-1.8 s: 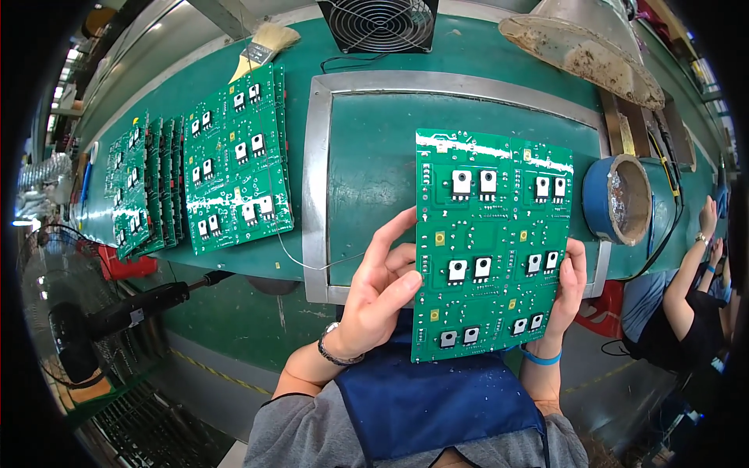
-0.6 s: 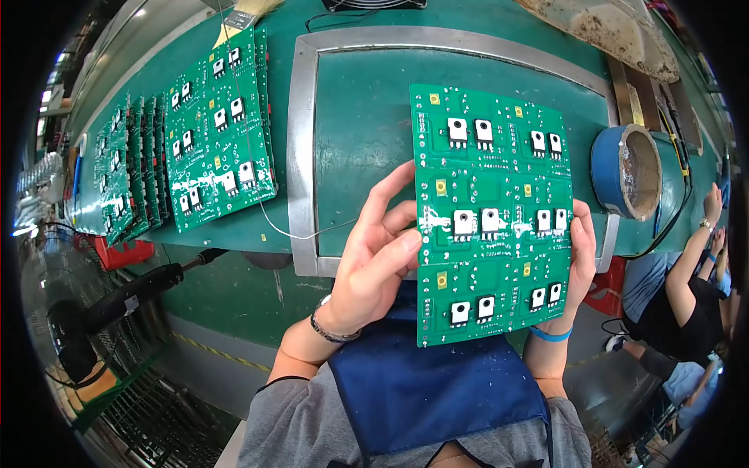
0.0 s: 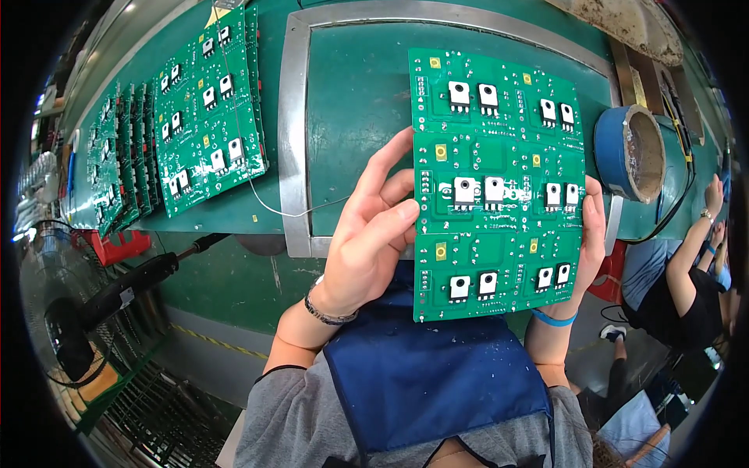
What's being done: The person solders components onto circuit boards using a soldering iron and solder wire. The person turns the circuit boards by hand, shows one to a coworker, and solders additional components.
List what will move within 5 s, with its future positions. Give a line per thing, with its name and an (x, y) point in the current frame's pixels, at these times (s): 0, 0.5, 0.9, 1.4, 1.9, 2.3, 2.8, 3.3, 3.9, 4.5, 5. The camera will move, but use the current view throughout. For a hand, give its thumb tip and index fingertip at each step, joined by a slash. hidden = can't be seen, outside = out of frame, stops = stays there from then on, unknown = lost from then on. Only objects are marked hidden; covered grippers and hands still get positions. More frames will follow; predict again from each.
green circuit board panel: (501, 187) (504, 180) (501, 178) (499, 170) (494, 159) (505, 143) (496, 150) (503, 143) (512, 147) stops
soldering iron with yellow wire: (672, 108) (672, 108) (672, 108) (672, 108) (672, 108) (672, 108) (672, 108) (696, 152) (575, 304) (570, 310) (559, 312)
solder wire: (250, 180) (250, 180) (250, 180) (250, 180) (250, 180) (250, 180) (250, 180) (250, 180) (295, 141) (361, 196) (401, 186)
left hand: (413, 201)/(404, 132) (409, 198)/(404, 127) (414, 203)/(412, 128) (419, 189)/(412, 121) (415, 173)/(410, 110) (443, 172)/(412, 111) (438, 221)/(403, 139) (470, 239)/(451, 133) (360, 236)/(362, 232) (452, 317)/(479, 312) (459, 265)/(475, 251)
right hand: (590, 198)/(572, 179) (596, 196)/(578, 174) (593, 189)/(574, 166) (594, 190)/(579, 154) (590, 172)/(570, 136) (652, 220)/(648, 186) (680, 140)/(666, 129) (710, 181)/(707, 167) (573, 350)/(584, 319) (576, 355)/(581, 325) (565, 348)/(570, 331)

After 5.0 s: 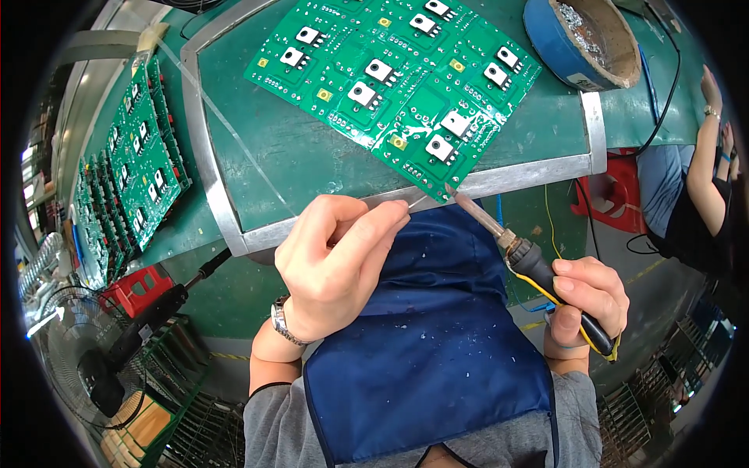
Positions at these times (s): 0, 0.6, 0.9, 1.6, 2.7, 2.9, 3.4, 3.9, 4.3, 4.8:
green circuit board panel: (397, 75) (397, 75) (397, 75) (397, 75) (362, 64) (365, 67) (362, 68) (360, 82) (364, 84) (371, 86)
soldering iron with yellow wire: (529, 260) (496, 256) (491, 265) (635, 114) (533, 47) (537, 38) (540, 46) (553, 57) (548, 64) (536, 60)
solder wire: (252, 161) (252, 150) (243, 151) (183, 154) hidden hidden hidden hidden (212, 156) (212, 156)
left hand: (390, 225)/(392, 204) (390, 214)/(396, 198) (376, 213)/(381, 192) (304, 196)/(300, 181) (306, 146)/(310, 115) (291, 146)/(304, 116) (291, 149)/(302, 118) (279, 164)/(291, 125) (265, 163)/(280, 124) (269, 145)/(292, 116)
right hand: (553, 308)/(558, 283) (511, 310)/(523, 289) (498, 323)/(510, 296) (651, 160)/(659, 135) (474, 153)/(538, 76) (476, 141)/(544, 68) (475, 155)/(558, 83) (482, 166)/(573, 92) (477, 183)/(569, 104) (482, 177)/(559, 101)

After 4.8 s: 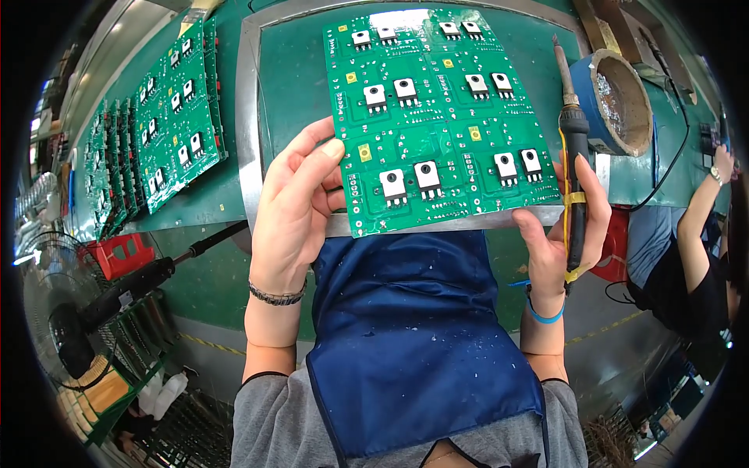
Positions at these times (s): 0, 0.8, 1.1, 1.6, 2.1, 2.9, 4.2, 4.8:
green circuit board panel: (435, 112) (430, 112) (434, 116) (446, 110) (446, 103) (451, 104) (602, 157) (674, 225)
soldering iron with yellow wire: (573, 126) (633, 170) (644, 187) (636, 194) (635, 194) (630, 198) (659, 79) (659, 79)
left hand: (331, 139)/(351, 118) (345, 143)/(363, 121) (343, 143)/(364, 121) (328, 133)/(364, 121) (331, 132)/(369, 118) (350, 142)/(373, 110) (528, 183)/(538, 144) (657, 233)/(658, 220)
right hand: (507, 211)/(582, 161) (642, 209)/(645, 185) (647, 224)/(650, 202) (646, 255)/(647, 211) (645, 264)/(644, 213) (640, 264)/(637, 211) (682, 255)/(663, 204) (662, 305)/(671, 279)

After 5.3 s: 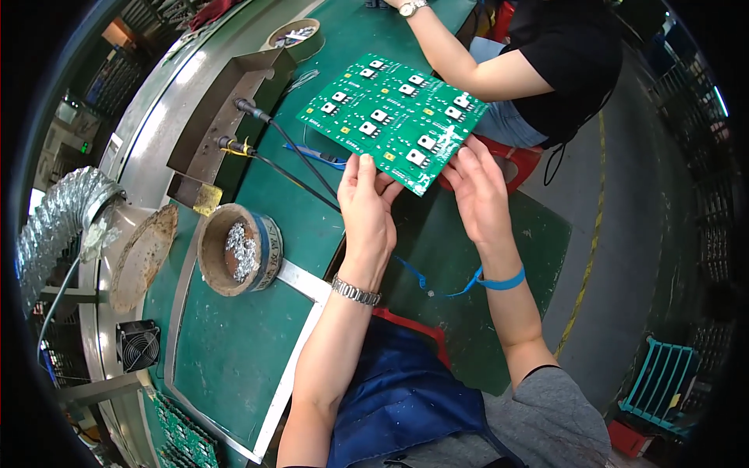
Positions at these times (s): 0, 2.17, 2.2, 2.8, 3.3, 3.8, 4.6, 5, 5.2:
green circuit board panel: (396, 115) (360, 105) (360, 105) (359, 104) (359, 104) (359, 103) (361, 107) stops
left hand: (365, 152)/(378, 143) (347, 144)/(354, 134) (347, 144)/(354, 135) (349, 143)/(356, 134) stops
right hand: (469, 149)/(459, 127) (426, 132)/(418, 123) (426, 132)/(418, 123) (410, 128)/(402, 113) (375, 129)/(372, 117) (377, 129)/(375, 119) (420, 117)/(419, 113) (438, 123)/(431, 125) (436, 126)/(426, 127)

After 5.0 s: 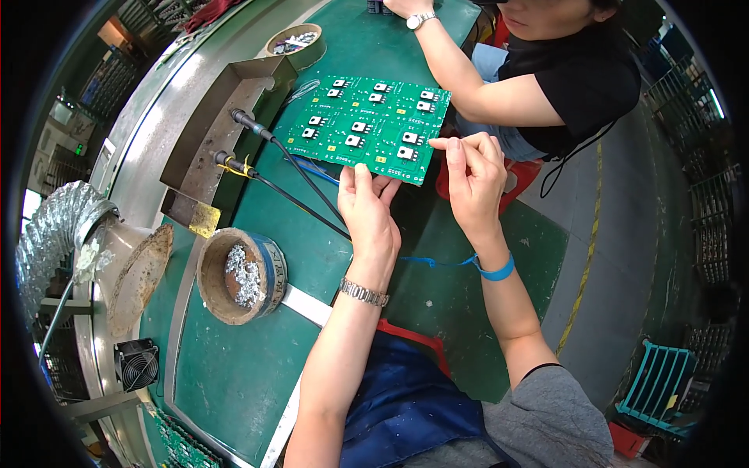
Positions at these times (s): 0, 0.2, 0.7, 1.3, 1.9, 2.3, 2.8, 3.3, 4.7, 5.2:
green circuit board panel: (369, 123) (369, 123) (368, 123) (369, 123) (372, 123) (361, 123) (353, 127) (354, 124) (237, 432) (223, 392)
left hand: (358, 160)/(367, 152) (358, 161)/(366, 151) (358, 161)/(366, 151) (356, 162)/(365, 153) (340, 178)/(361, 162) (347, 169)/(348, 153) (349, 170)/(346, 156) (348, 168)/(348, 154) (237, 460)/(229, 436) (224, 419)/(225, 399)
right hand: (449, 143)/(441, 144) (446, 146)/(435, 146) (440, 146)/(430, 144) (457, 137)/(456, 131) (421, 165)/(435, 127) (422, 144)/(420, 118) (415, 142)/(402, 125) (418, 141)/(408, 124) (330, 379)/(308, 342) (261, 192)/(268, 172)

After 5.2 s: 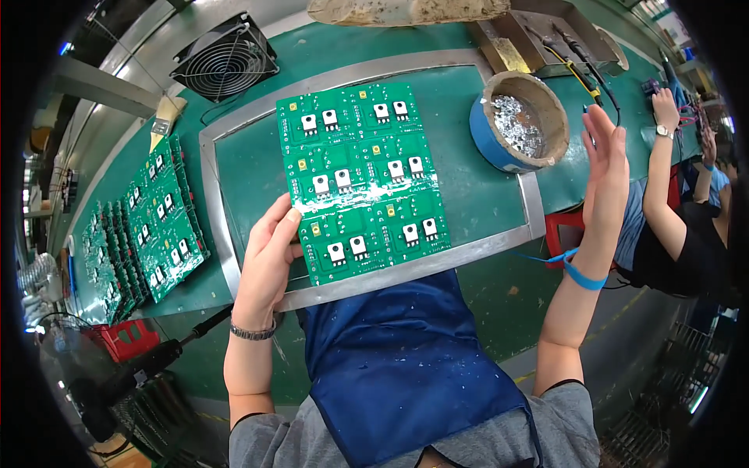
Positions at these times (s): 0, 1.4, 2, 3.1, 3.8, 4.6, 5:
soldering iron with yellow wire: (578, 74) (579, 176) (428, 312) (405, 306) (559, 172) (565, 195) (503, 276)
solder wire: hidden (228, 241) (237, 232) (235, 234) (248, 233) (277, 213) (277, 214)
left hand: (295, 210)/(310, 189) (311, 302)/(309, 295) (332, 287)/(330, 274) (324, 289)/(323, 275) (327, 293)/(324, 281) (364, 288)/(365, 275) (365, 286)/(364, 273)
right hand: (618, 127)/(593, 107) (617, 208)/(603, 178) (463, 345)/(458, 326) (455, 340)/(431, 330) (578, 180)/(576, 161) (578, 216)/(579, 191) (520, 311)/(520, 286)

